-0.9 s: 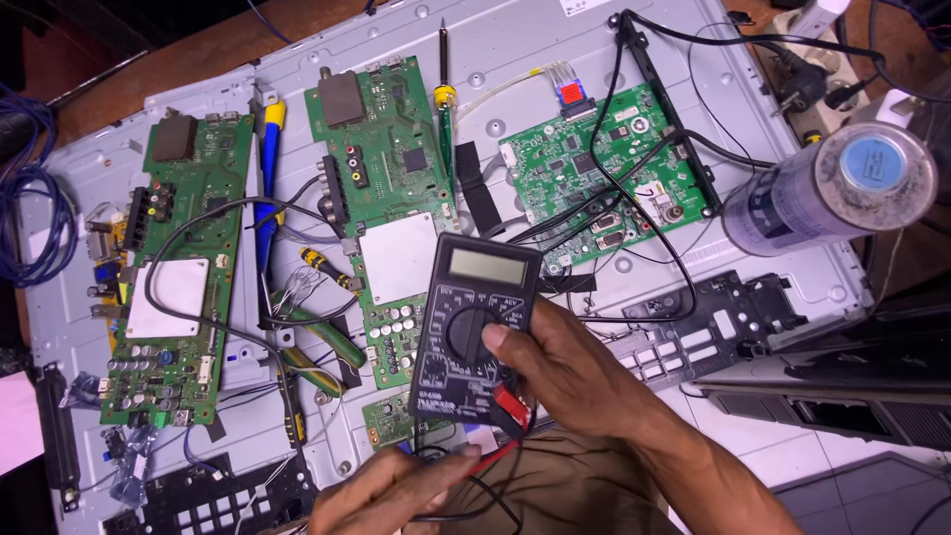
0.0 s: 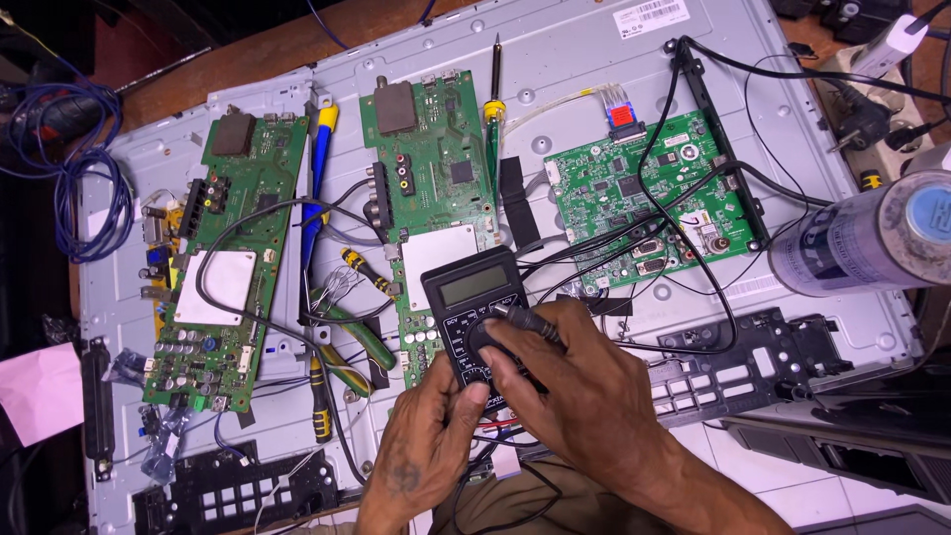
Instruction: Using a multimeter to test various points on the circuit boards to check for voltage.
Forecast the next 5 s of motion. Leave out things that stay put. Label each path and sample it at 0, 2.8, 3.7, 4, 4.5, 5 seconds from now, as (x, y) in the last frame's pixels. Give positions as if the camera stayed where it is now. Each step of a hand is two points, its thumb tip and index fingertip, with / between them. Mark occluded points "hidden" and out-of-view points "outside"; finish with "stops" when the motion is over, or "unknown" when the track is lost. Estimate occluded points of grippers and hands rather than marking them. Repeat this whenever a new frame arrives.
black digital multimeter: (484, 330) (559, 313) stops
red test probe: hidden hidden (427, 486) (374, 404) (372, 325) (402, 313)
black test probe: hidden hidden hidden (383, 448) (366, 320) (425, 281)
black power plug with cable: (532, 322) (462, 439) (496, 384) (456, 377) hidden hidden
left hand: (481, 388)/(469, 394) outside/(893, 422) (359, 514)/(383, 534) (281, 533)/(302, 507) (421, 424)/(387, 389) (482, 401)/(450, 350)
right hand: (490, 356)/(493, 322) (475, 504)/(438, 439) (527, 453)/(476, 388) (479, 437)/(429, 388) (490, 449)/(456, 397) (536, 380)/(572, 313)

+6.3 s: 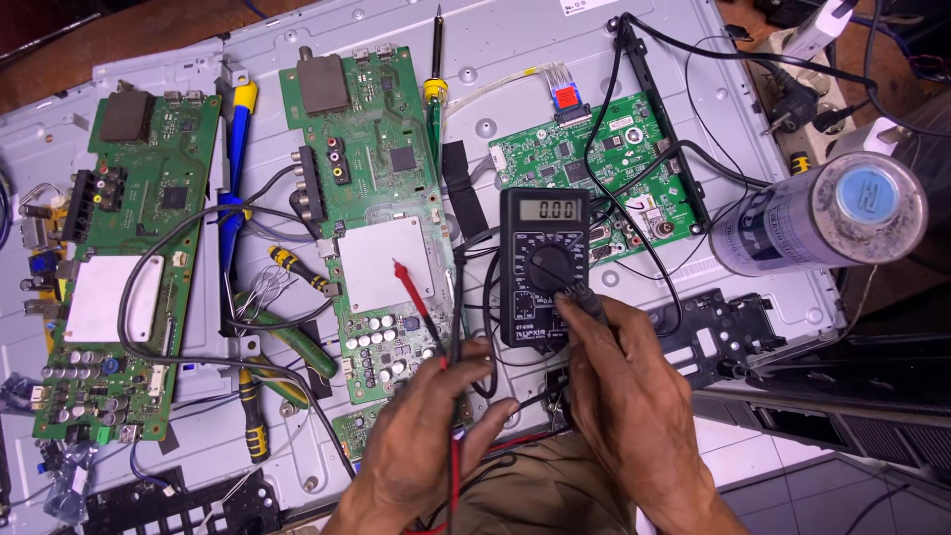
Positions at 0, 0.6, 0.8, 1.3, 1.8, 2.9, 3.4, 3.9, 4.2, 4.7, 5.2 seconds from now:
black digital multimeter: (545, 267) (518, 255) stops
red test probe: (416, 299) (358, 265) (354, 271) (342, 286) (348, 286) (346, 279) (348, 276) (349, 276) (347, 273) (344, 344) (421, 413)
black test probe: (458, 305) (363, 284) (359, 286) (315, 306) (327, 306) (327, 295) (329, 293) (331, 295) (329, 292) (351, 341) (433, 427)
black power plug with cable: (587, 303) (543, 268) (545, 278) (423, 503) (403, 417) (413, 413) stops
left hand: (507, 404)/(482, 368) (428, 386)/(386, 347) (426, 390)/(383, 352) (364, 403)/(343, 375) (373, 407)/(347, 378) (389, 405)/(350, 368) (392, 407)/(351, 367) (391, 404)/(352, 369) (397, 407)/(350, 365) (345, 441)/(372, 422) outside/(414, 533)
right hand: (579, 347)/(560, 298) (560, 313)/(527, 268) (562, 321)/(526, 280) (450, 513)/(418, 480) (405, 447)/(397, 383) (417, 448)/(413, 381) (414, 439)/(412, 383) (411, 431)/(410, 386) (406, 442)/(416, 385) (448, 392)/(458, 395) (407, 466)/(401, 440)

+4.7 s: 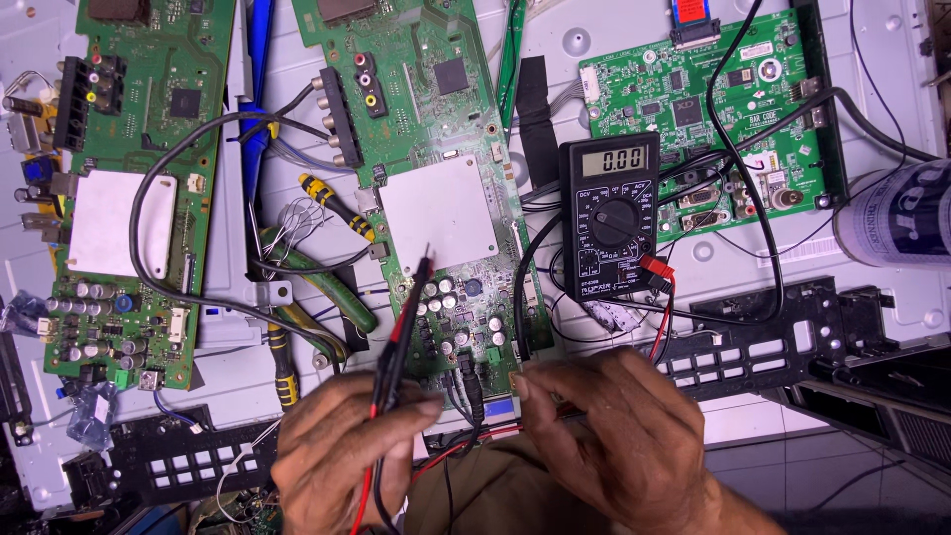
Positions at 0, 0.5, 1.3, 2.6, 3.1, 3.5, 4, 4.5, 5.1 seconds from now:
red test probe: (404, 315) (484, 396) (462, 369) (455, 283) (476, 275) (480, 273) (482, 275) (480, 273) (376, 336)
black test probe: (412, 312) (502, 419) (505, 436) (610, 342) (637, 271) (640, 269) (632, 274) (642, 271) (562, 331)
left hand: (406, 434)/(434, 411) outside/(469, 522) (409, 438)/(450, 340) (458, 324)/(461, 274) (478, 314)/(482, 271) (486, 313)/(489, 267) (484, 315)/(488, 269) (485, 315)/(486, 268) (394, 336)/(399, 317)
right hand: (526, 385)/(539, 391) (468, 457)/(467, 433) (480, 410)/(464, 383) (603, 338)/(563, 288) (621, 223)/(612, 205) (616, 229)/(616, 215) (607, 225)/(618, 235) (618, 228)/(620, 223) (550, 341)/(528, 285)

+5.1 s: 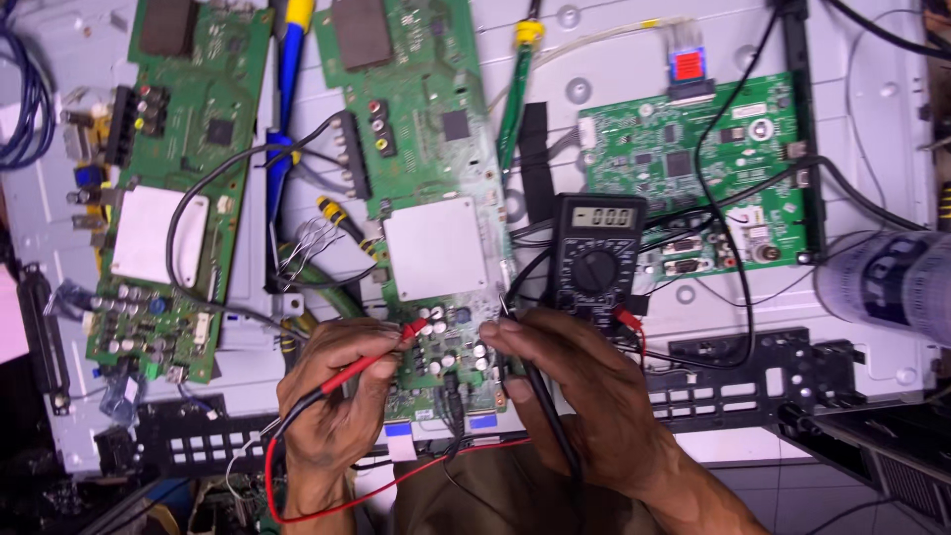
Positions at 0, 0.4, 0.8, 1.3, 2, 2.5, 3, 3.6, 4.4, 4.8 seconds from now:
red test probe: (371, 358) (345, 373) (342, 364) (344, 369) (372, 389) (377, 395) (363, 402) (406, 421) (522, 364) (529, 360)
black test probe: (532, 374) (516, 393) (492, 376) (502, 372) (518, 374) (509, 384) (472, 438) (455, 453) (370, 402) (374, 393)
left hand: (387, 360)/(394, 341) (382, 369)/(372, 361) (361, 366)/(374, 345) (373, 359)/(375, 347) (404, 380)/(407, 377) (404, 385)/(413, 387) (404, 394)/(405, 379) (431, 434)/(438, 368) (404, 398)/(407, 364) (396, 390)/(393, 364)
right hand: (521, 381)/(505, 330) (483, 386)/(470, 344) (466, 374)/(460, 351) (477, 370)/(473, 353) (487, 373)/(483, 358) (483, 383)/(473, 368) (449, 422)/(434, 404) (454, 408)/(432, 399) (510, 369)/(504, 347) (514, 362)/(511, 343)

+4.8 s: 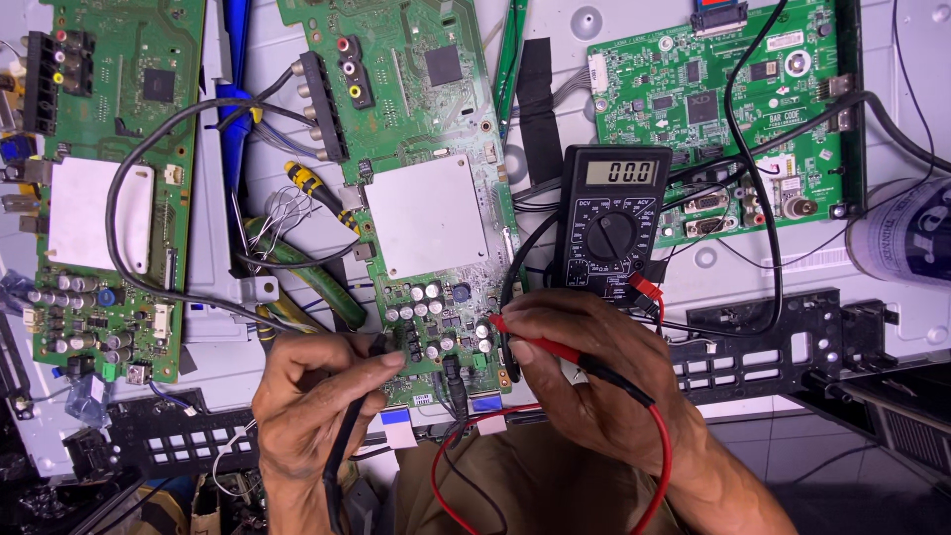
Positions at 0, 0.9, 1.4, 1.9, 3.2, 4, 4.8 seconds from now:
red test probe: (538, 342) (504, 343) (504, 345) (507, 343) (508, 327) (507, 317) (502, 325)
black test probe: (363, 383) (368, 408) (364, 405) (365, 403) (378, 397) stops
left hand: (387, 378)/(382, 351) (411, 401)/(415, 374) (411, 392)/(416, 369) (410, 390)/(418, 371) (418, 379)/(427, 370) stops
right hand: (521, 345)/(516, 323) (488, 347)/(479, 327) (487, 348)/(477, 329) (493, 346)/(485, 327) (492, 327)/(479, 274) (489, 318)/(480, 268) (486, 330)/(474, 281)

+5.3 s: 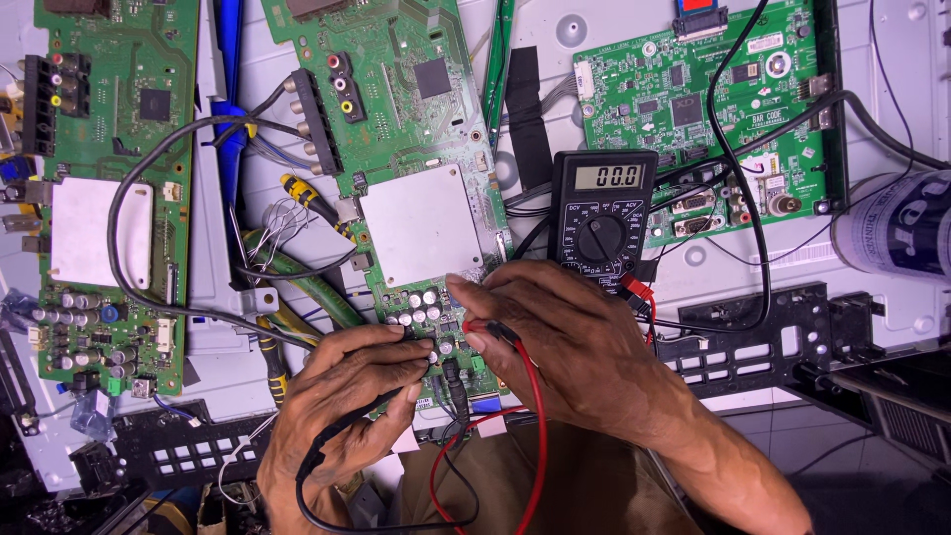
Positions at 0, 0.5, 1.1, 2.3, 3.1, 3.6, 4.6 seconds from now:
red test probe: (484, 327) (477, 326) (478, 328) (486, 322) (455, 289) stops
right hand: (473, 336)/(454, 288) (471, 338)/(451, 284) (475, 328)/(448, 287) (478, 332)/(460, 287) (456, 303)/(437, 249) (462, 302)/(447, 268) (461, 301)/(439, 257)

